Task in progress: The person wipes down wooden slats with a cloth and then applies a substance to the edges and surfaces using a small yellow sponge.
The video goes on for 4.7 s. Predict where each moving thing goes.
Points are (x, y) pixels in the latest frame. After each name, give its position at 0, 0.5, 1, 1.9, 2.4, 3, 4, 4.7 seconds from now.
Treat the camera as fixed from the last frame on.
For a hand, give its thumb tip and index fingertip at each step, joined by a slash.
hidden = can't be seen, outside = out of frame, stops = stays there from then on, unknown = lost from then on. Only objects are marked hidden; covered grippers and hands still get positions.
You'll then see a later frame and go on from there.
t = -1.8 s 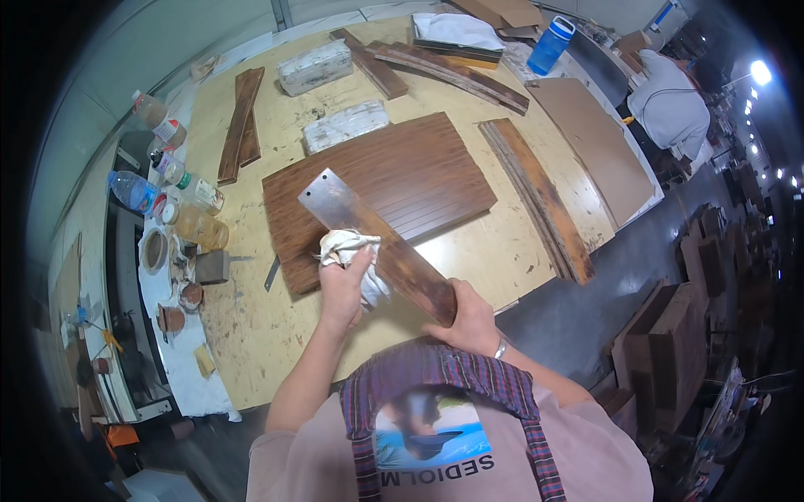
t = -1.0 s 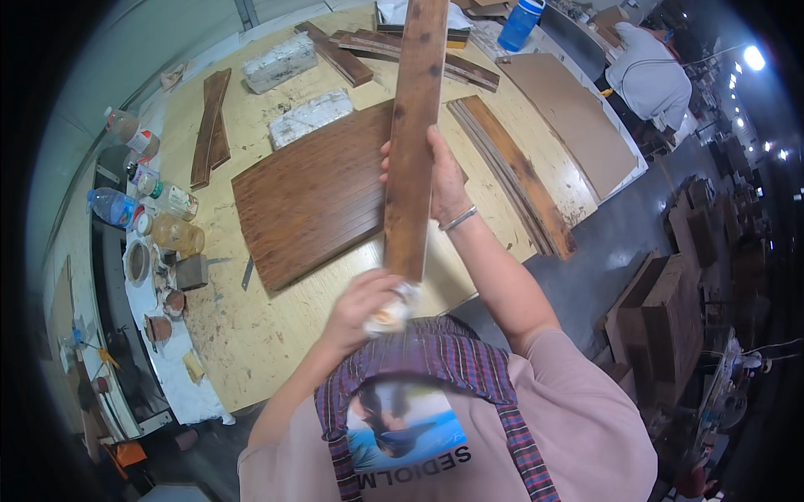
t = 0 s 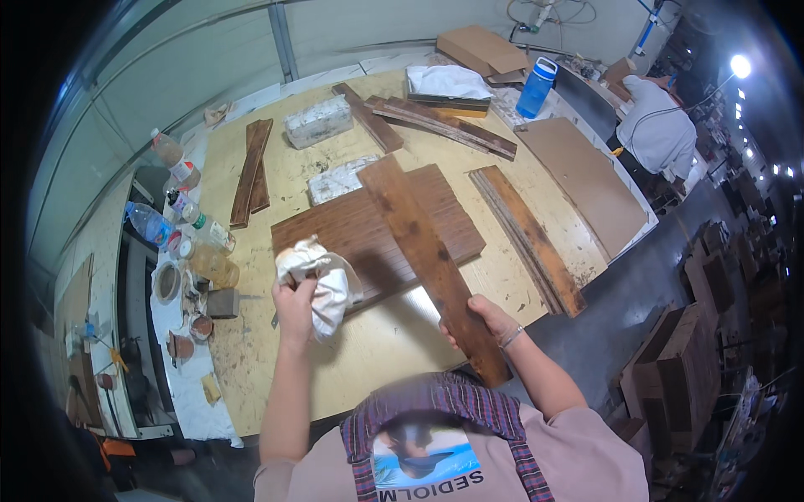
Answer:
brown wooden slat with dark knots: (430, 264) (433, 341) (465, 343) (507, 196) (480, 125) (459, 122) (478, 136) (478, 136)
stained white cloth: (322, 282) (335, 267) (328, 273) (369, 282) (376, 288) (374, 295) (360, 281) (325, 374)
brown wooden slat with a white mark: (387, 289) (387, 289) (387, 289) (387, 289) (387, 289) (387, 289) (462, 256) (413, 301)
left hand: (315, 275)/(312, 258) (335, 252)/(338, 255) (333, 278)/(332, 271) (367, 261)/(363, 257) (372, 267)/(368, 262) (372, 274)/(367, 268) (353, 265)/(345, 244) (317, 362)/(313, 352)
right hand: (471, 298)/(442, 312) (463, 359)/(455, 370) (473, 356)/(471, 371) (525, 241)/(527, 208) (481, 142)/(488, 123) (458, 136)/(466, 120) (430, 297)/(423, 282) (429, 299)/(426, 284)

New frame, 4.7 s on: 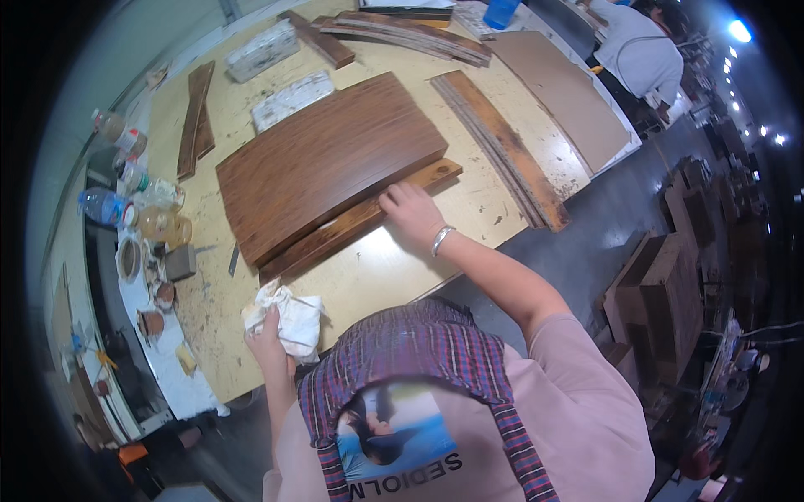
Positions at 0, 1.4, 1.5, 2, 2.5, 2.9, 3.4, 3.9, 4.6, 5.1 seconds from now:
stained white cloth: (289, 319) (253, 323) stops
brown wooden slat with a white mark: (362, 220) (367, 262) stops
left hand: (277, 308)/(271, 298) (332, 264)/(328, 262) (328, 265)/(326, 263) (321, 270)/(321, 268) (311, 273)/(308, 271) stops
right hand: (391, 219)/(386, 202) (404, 256)/(386, 240) (403, 258)/(384, 242) (402, 264)/(384, 245) (335, 270)/(338, 262) (332, 264)/(337, 263) (354, 245)/(341, 207) (355, 254)/(348, 220) (353, 236)/(335, 215) (346, 221)/(338, 209)

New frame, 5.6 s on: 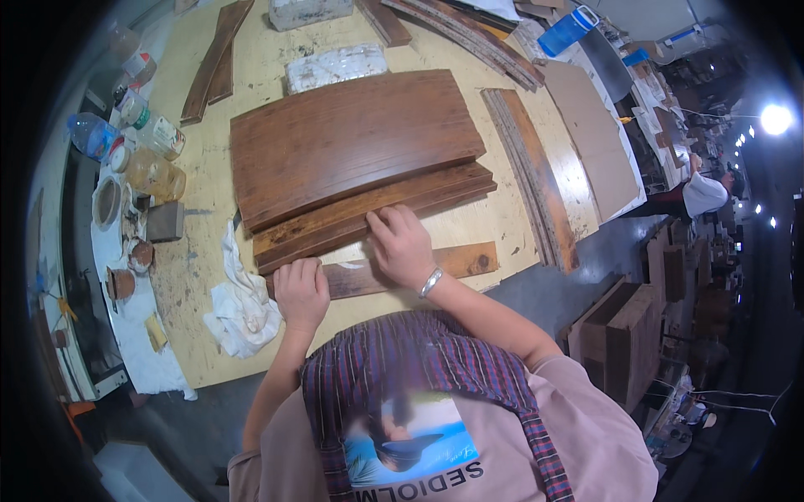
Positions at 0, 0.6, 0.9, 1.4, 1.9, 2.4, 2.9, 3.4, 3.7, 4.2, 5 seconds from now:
brown wooden slat with a white mark: (382, 274) (386, 273) (383, 273) (381, 274) (385, 277) (384, 280) (386, 281) (386, 279) (387, 278) (386, 273) (405, 260)
row of brown wooden slats: (361, 161) (361, 157) (360, 156) (359, 157) (360, 160) (357, 162) (357, 163) (360, 162) (361, 163) (359, 157) (376, 148)
left hand: (319, 270)/(317, 265) (318, 270)/(316, 266) (320, 269)/(317, 264) (320, 271)/(316, 266) (320, 276)/(317, 272) (324, 285)/(320, 274) (323, 286)/(320, 275) (320, 279)/(317, 275) (321, 278)/(318, 274) (314, 276)/(312, 271) (323, 243)/(317, 242)
right hand: (375, 240)/(374, 217) (378, 241)/(371, 206) (375, 237)/(369, 202) (359, 232)/(365, 170) (361, 244)/(372, 191) (350, 201)/(368, 145) (357, 223)/(374, 165) (356, 221)/(372, 166) (357, 221)/(371, 168) (350, 217)/(366, 166) (333, 205)/(349, 155)

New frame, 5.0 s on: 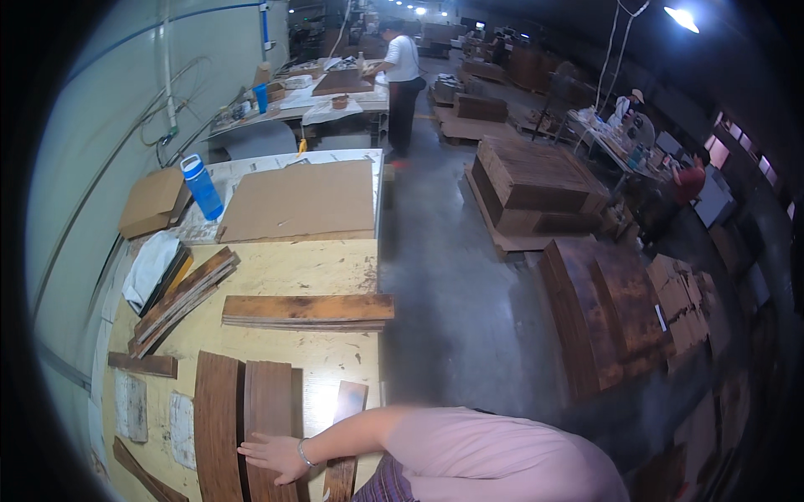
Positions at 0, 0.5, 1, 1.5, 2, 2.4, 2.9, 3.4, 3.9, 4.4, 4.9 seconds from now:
stained white cloth: outside outside outside (329, 501) outside outside outside outside stops
brown wooden slat with a white mark: (344, 442) (349, 465) (342, 472) (341, 479) outside (331, 493) (342, 486) (362, 474) (358, 474) (352, 488) (356, 486)
row of brown wooden slats: (251, 427) (253, 449) (246, 451) stops
left hand: (310, 498)/(309, 501) outside outside outside outside outside outside outside outside outside outside
right hand: (281, 484)/(247, 457) (307, 474)/(275, 465) (362, 450)/(333, 444) (371, 455)/(342, 445) (369, 466)/(339, 451) (384, 469)/(356, 453) (382, 462)/(355, 447) (386, 449)/(360, 443) (372, 447)/(343, 452) (359, 460)/(336, 464) (350, 449)/(340, 451)

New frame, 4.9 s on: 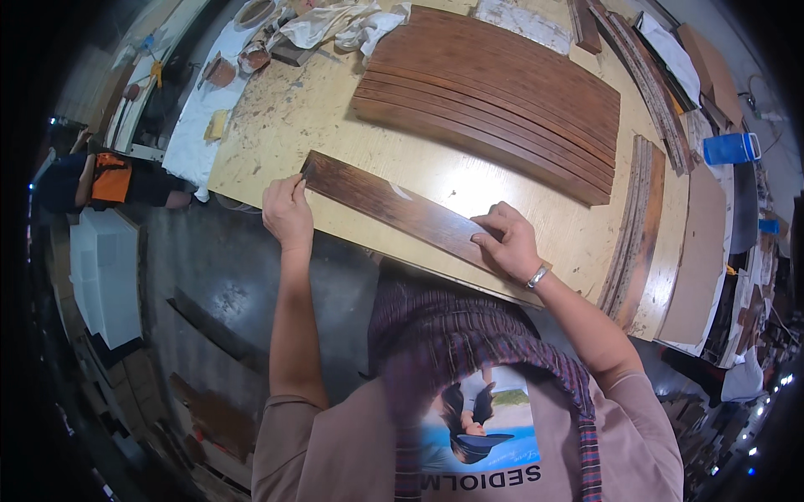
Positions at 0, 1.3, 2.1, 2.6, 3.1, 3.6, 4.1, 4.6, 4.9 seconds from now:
brown wooden slat with a white mark: (421, 218) (435, 221) (427, 215) (421, 211) (400, 215) (411, 134) (429, 145) (454, 151) (461, 139)
small yellow sponge: (217, 124) (217, 124) (217, 124) (217, 124) (223, 122) (271, 65) (343, 83) (370, 155) (391, 79)
thin metal blade: (305, 171) hidden hidden (291, 165) (259, 131) stops
left hand: (302, 180)/(301, 175) (519, 317)/(521, 315) (491, 287)/(496, 283) (295, 174)/(290, 170) (226, 130)/(216, 121) (259, 75)/(277, 56) (348, 111)/(353, 67) (377, 175)/(387, 142) (387, 106)/(397, 63)
right hand: (477, 238)/(477, 223) (470, 224)/(473, 216) (472, 224)/(480, 219) (466, 232)/(478, 221) (435, 284)/(459, 244) (399, 233)/(429, 215) (428, 242)/(456, 241) (456, 252)/(483, 250) (465, 242)/(485, 247)

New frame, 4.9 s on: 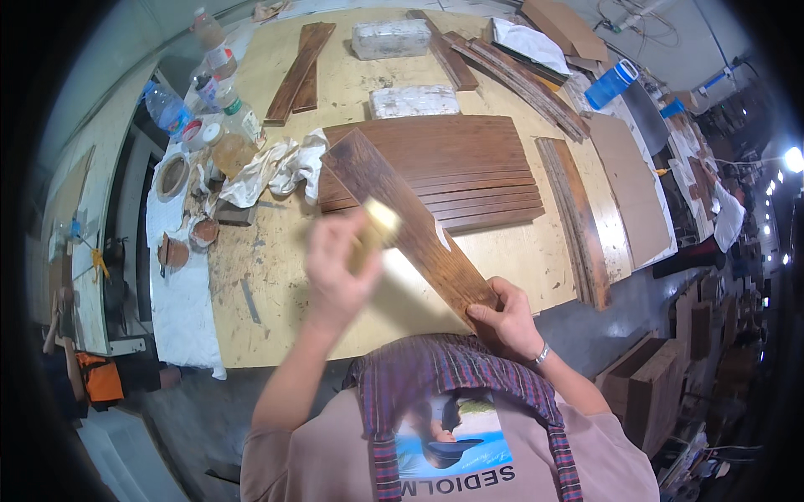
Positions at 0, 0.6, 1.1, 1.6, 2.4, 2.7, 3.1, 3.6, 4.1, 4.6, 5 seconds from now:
brown wooden slat with a white mark: (425, 238) (444, 171) (472, 149) (481, 138) (495, 145) (459, 161) (415, 219) (418, 241) (424, 260) (450, 241) (440, 242)
small yellow sponge: (373, 232) (465, 323) (434, 314) (419, 278) (414, 290) (434, 282) (357, 182) (309, 184) (280, 199) (372, 215) (429, 217)
left hand: (370, 248)/(366, 215) (439, 321)/(459, 294) (412, 322)/(433, 295) (406, 295)/(409, 257) (404, 307)/(406, 271) (421, 297)/(426, 261) (357, 194)/(350, 165) (303, 192)/(292, 166) (262, 209)/(283, 165) (369, 241)/(363, 203) (428, 227)/(423, 198)
right hand: (470, 309)/(483, 303) (468, 194)/(458, 197) (484, 134)/(472, 140) (500, 128)/(487, 131) (508, 143)/(495, 143) (467, 167)/(457, 166) (448, 243)/(443, 247) (473, 279)/(472, 281) (478, 285)/(482, 297) (472, 282)/(471, 302) (445, 259)/(445, 286)

